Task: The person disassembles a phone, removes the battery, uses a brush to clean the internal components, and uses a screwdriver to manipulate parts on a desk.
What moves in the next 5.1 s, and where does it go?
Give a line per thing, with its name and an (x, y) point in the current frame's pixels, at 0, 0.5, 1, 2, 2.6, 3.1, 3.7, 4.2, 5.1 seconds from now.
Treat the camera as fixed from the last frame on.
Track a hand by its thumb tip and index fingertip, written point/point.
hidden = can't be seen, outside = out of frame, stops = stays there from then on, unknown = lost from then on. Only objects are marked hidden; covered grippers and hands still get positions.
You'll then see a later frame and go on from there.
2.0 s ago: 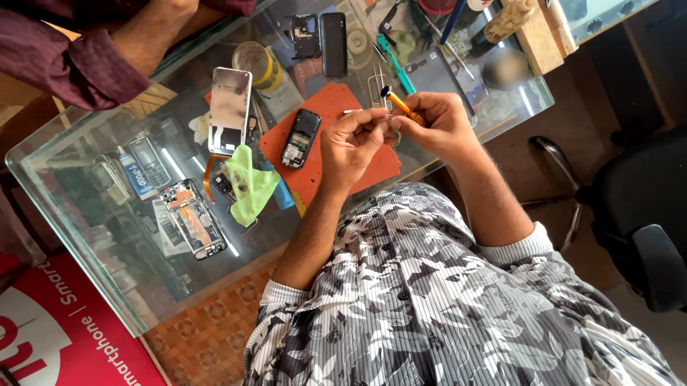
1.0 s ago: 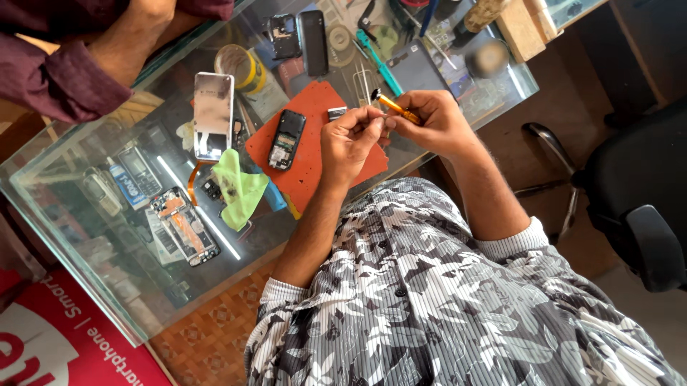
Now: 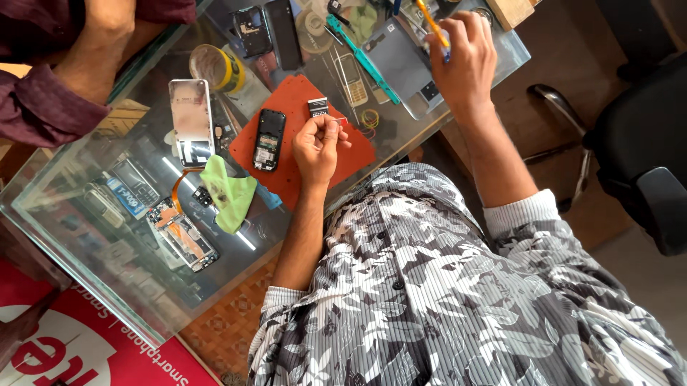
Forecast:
orange screwdriver: (432, 24) outside stops
tiny thin phone part: (339, 119) (351, 128) (357, 116) (345, 43) (337, 36) (341, 25) (340, 26) (340, 26) (396, 75)
wooden drawer: hidden hidden hidden hidden (407, 85) (421, 106) stops
small clear plastic zip bag: hidden hidden hidden hidden hidden hidden (469, 90) (472, 85) (413, 79)
left hand: (333, 121)/(339, 125) (346, 130)/(348, 134) (351, 119)/(351, 123) (339, 45)/(340, 50) (330, 38)/(331, 42) (336, 28)/(337, 35) (333, 29)/(334, 37) (333, 29)/(333, 38) (386, 77)/(390, 74)
right hand: (435, 36)/(446, 28) (417, 112)/(407, 125) (398, 101)/(394, 98) (397, 72)/(393, 74) (416, 146)/(412, 111) (470, 92)/(470, 88) (467, 89)/(469, 77) (471, 77)/(483, 78) (405, 81)/(403, 54)

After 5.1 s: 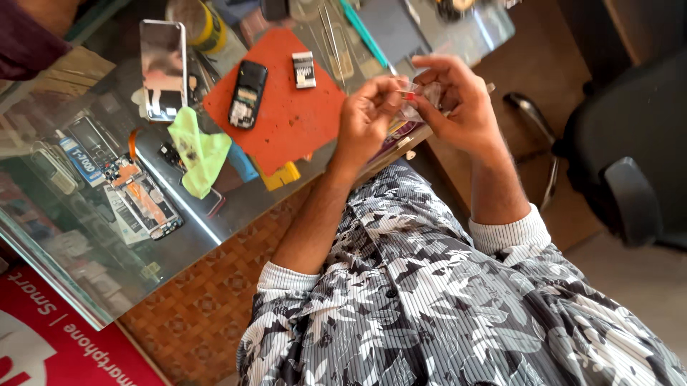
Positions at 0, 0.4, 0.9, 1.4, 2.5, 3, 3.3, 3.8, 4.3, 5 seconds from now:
tiny thin phone part: (407, 93) (366, 90) (363, 77) (361, 65) hidden hidden hidden hidden hidden hidden
small clear plastic zip bag: (424, 100) (391, 89) (381, 81) (385, 92) (380, 89) (394, 90) (401, 92) (398, 80) (396, 84) (383, 77)
left hand: (398, 94)/(401, 91) (362, 96)/(361, 91) (350, 79)/(358, 78) (354, 71)/(357, 64) (353, 83)/(353, 65) (380, 66)/(378, 52) (385, 61)/(382, 55) (388, 48)/(387, 49) (383, 57)/(382, 54) (366, 47)/(366, 46)
right hand: (416, 101)/(417, 76) (399, 80)/(393, 64) (360, 89)/(401, 80) (360, 73)/(367, 56) (365, 85)/(362, 65) (391, 60)/(399, 47) (399, 69)/(409, 56) (402, 59)/(412, 52) (396, 62)/(401, 51) (388, 59)/(398, 52)

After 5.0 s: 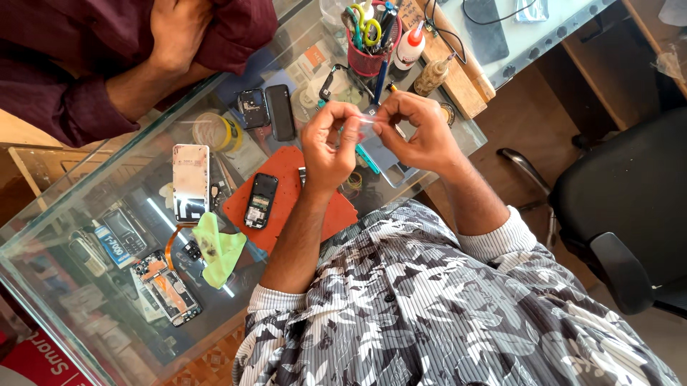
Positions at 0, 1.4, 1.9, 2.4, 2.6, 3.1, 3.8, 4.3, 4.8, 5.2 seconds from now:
black keypad phone with open back: (260, 200) (260, 200) (270, 179) (310, 169) (311, 178) (282, 201) (264, 228) (251, 249) stops
small black and white battery: (303, 177) (303, 177) (303, 177) (331, 153) (320, 173) (288, 211) (268, 233) (253, 250) stops
disassembled smartphone chassis: (167, 287) (167, 287) (167, 287) (167, 287) (167, 287) (156, 280) (206, 230) (302, 158) (291, 176) (297, 183)
thin metal pry tool: hidden (334, 135) (334, 135) (334, 135) (334, 135) (334, 135) (352, 121) (362, 113) (364, 132) (342, 140)
left hand: (359, 118)/(359, 117) (255, 235)/(248, 225) (289, 194)/(249, 179) (329, 187)/(309, 180) (296, 194)/(279, 188) (209, 263)/(154, 283) (264, 232)/(223, 220) (346, 154)/(293, 135) (293, 143)/(285, 136) (294, 153)/(290, 153)

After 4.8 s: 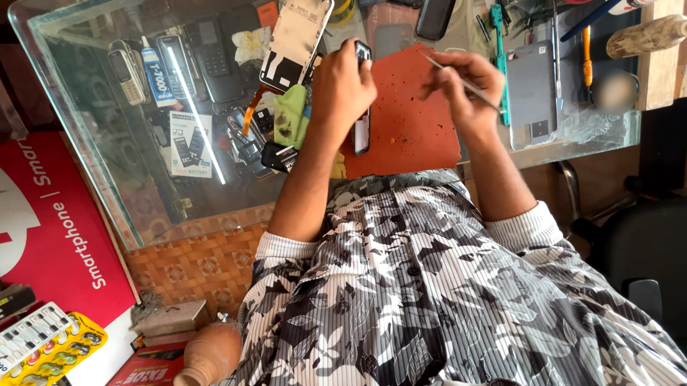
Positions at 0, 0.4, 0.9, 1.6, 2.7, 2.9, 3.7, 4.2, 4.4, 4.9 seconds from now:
disassembled smartphone chassis: (362, 99) (366, 106) (361, 111) (363, 110) (361, 109) (363, 110) (364, 108) (364, 101) (362, 70) (357, 85)
thin metal pry tool: (464, 83) (428, 81) (412, 92) (418, 108) (411, 81) (412, 81) (419, 100) (438, 156) (453, 124) (431, 82)
left hand: (367, 62)/(361, 50) (364, 74)/(360, 71) (363, 76)/(362, 72) (365, 74)/(361, 78) (365, 73)/(362, 73) (365, 74)/(363, 73) (366, 73)/(361, 79) (361, 65)/(355, 65) (346, 74)/(330, 73) (352, 90)/(328, 85)
right hand: (444, 70)/(439, 60) (415, 74)/(413, 67) (391, 79)/(387, 70) (400, 102)/(397, 94) (395, 75)/(398, 71) (396, 76)/(398, 72) (400, 94)/(405, 92) (418, 154)/(419, 150) (429, 111)/(435, 111) (417, 73)/(421, 70)

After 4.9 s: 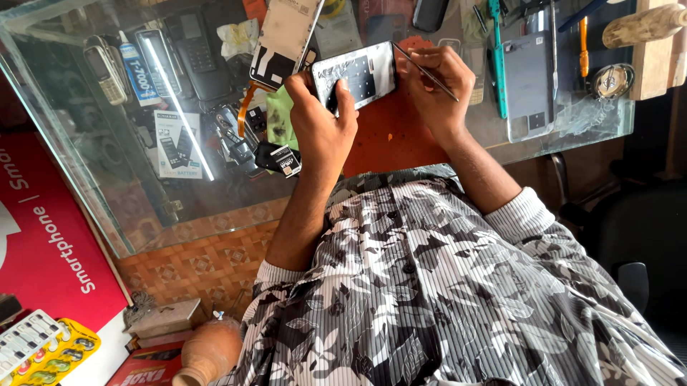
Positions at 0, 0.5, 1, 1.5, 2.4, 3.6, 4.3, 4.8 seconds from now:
disassembled smartphone chassis: (354, 77) (355, 79) (354, 79) (355, 77) (367, 87) (371, 88) (371, 90) (368, 94)
thin metal pry tool: (426, 72) (424, 79) (423, 81) (429, 101) (438, 79) (417, 82) (470, 78) (460, 57)
teal toothbrush: (499, 59) (499, 59) (499, 59) (499, 59) (499, 59) (499, 59) (499, 59) (515, 39)
gray smartphone back cover: (528, 87) (528, 87) (528, 87) (528, 87) (528, 87) (528, 87) (528, 87) (543, 79)
left hand: (345, 82)/(320, 77) (346, 76)/(319, 75) (345, 75)/(319, 75) (346, 74)/(320, 74) (374, 119)/(351, 103) (383, 121)/(356, 82) (381, 113)/(356, 86) (376, 111)/(353, 91)
right hand: (411, 63)/(415, 60) (409, 70)/(414, 66) (407, 71)/(411, 67) (416, 93)/(417, 90) (420, 70)/(425, 66) (402, 75)/(406, 71) (459, 69)/(456, 58) (503, 60)/(514, 50)

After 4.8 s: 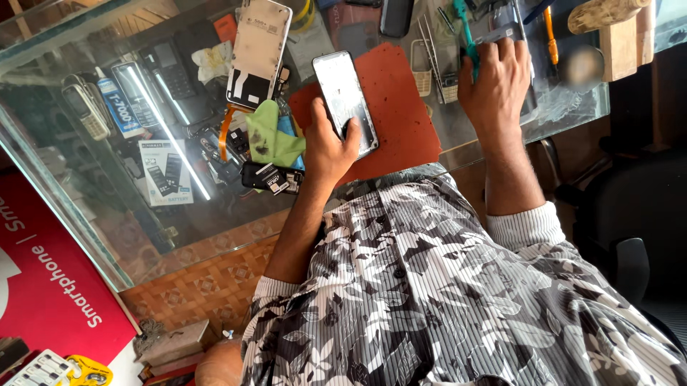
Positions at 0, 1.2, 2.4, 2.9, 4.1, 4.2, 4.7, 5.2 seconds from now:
disassembled smartphone chassis: (346, 104) (346, 102) (345, 105) (349, 104) (357, 131) (359, 130) (358, 129) (356, 120)
teal toothbrush: (470, 45) (352, 77) (405, 164) (401, 175) (349, 112) (353, 101) (364, 108) (438, 121)
left hand: (355, 119)/(331, 101) (355, 118)/(332, 95) (355, 119)/(331, 97) (361, 125)/(329, 93) (346, 97)/(337, 92) (346, 97)/(337, 93) (345, 94)/(336, 90) (348, 81)/(325, 67)
right hand: (474, 59)/(483, 49) (373, 93)/(362, 62) (419, 177)/(408, 155) (423, 182)/(408, 163) (385, 122)/(368, 92) (385, 122)/(369, 92) (395, 129)/(377, 98) (461, 135)/(449, 105)

